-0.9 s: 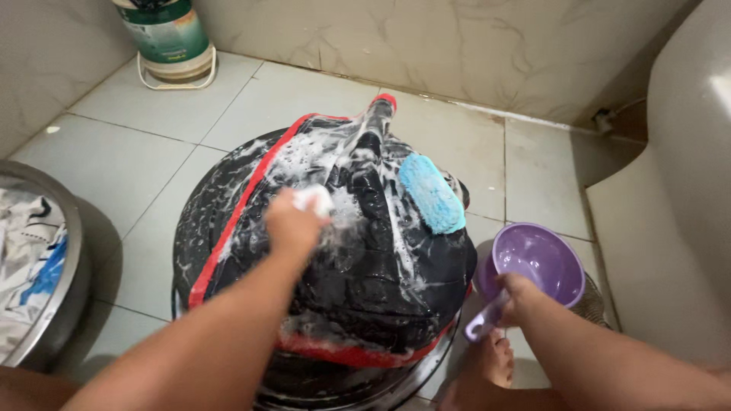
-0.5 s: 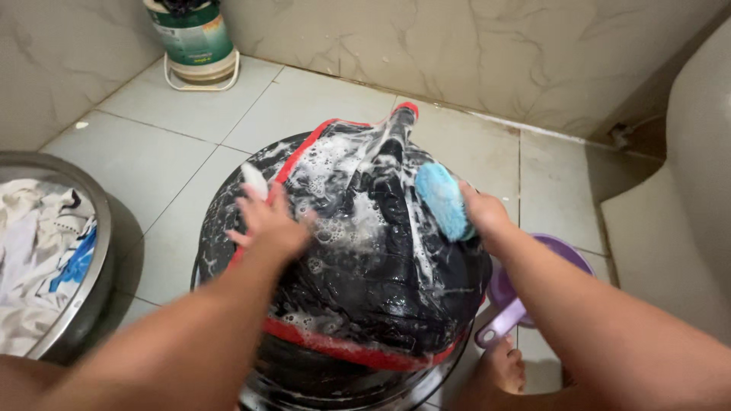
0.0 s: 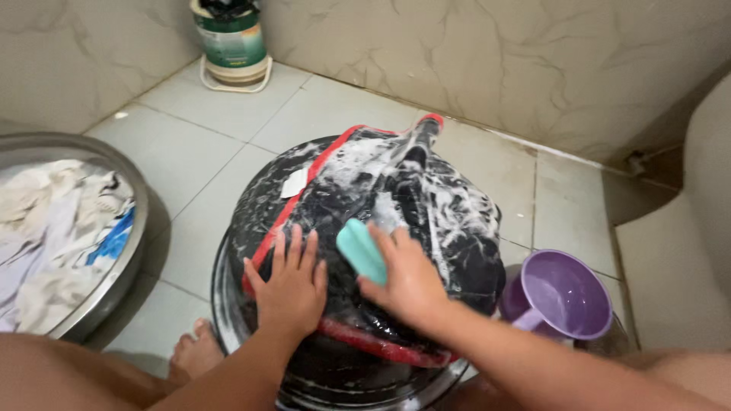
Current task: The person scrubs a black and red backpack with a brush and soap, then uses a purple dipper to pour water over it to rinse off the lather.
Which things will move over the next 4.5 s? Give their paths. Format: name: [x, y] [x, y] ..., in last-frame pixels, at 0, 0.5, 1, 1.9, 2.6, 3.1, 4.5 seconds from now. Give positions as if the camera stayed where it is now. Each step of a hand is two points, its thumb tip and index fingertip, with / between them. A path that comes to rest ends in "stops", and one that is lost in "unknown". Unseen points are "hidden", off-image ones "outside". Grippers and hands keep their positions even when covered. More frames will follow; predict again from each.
light blue scrub brush: [362, 251] [388, 192] [394, 208] [334, 257] [368, 297] [399, 292] [375, 249]
left hand: [330, 267]/[318, 230] [342, 325]/[302, 233] [350, 260]/[311, 224] [329, 268]/[308, 231] [357, 332]/[335, 250] [334, 283]/[276, 260] [318, 267]/[294, 270]
right hand: [364, 287]/[373, 225] [392, 220]/[399, 170] [387, 229]/[411, 193] [340, 294]/[347, 234] [367, 330]/[381, 259] [395, 317]/[401, 264] [373, 277]/[388, 231]

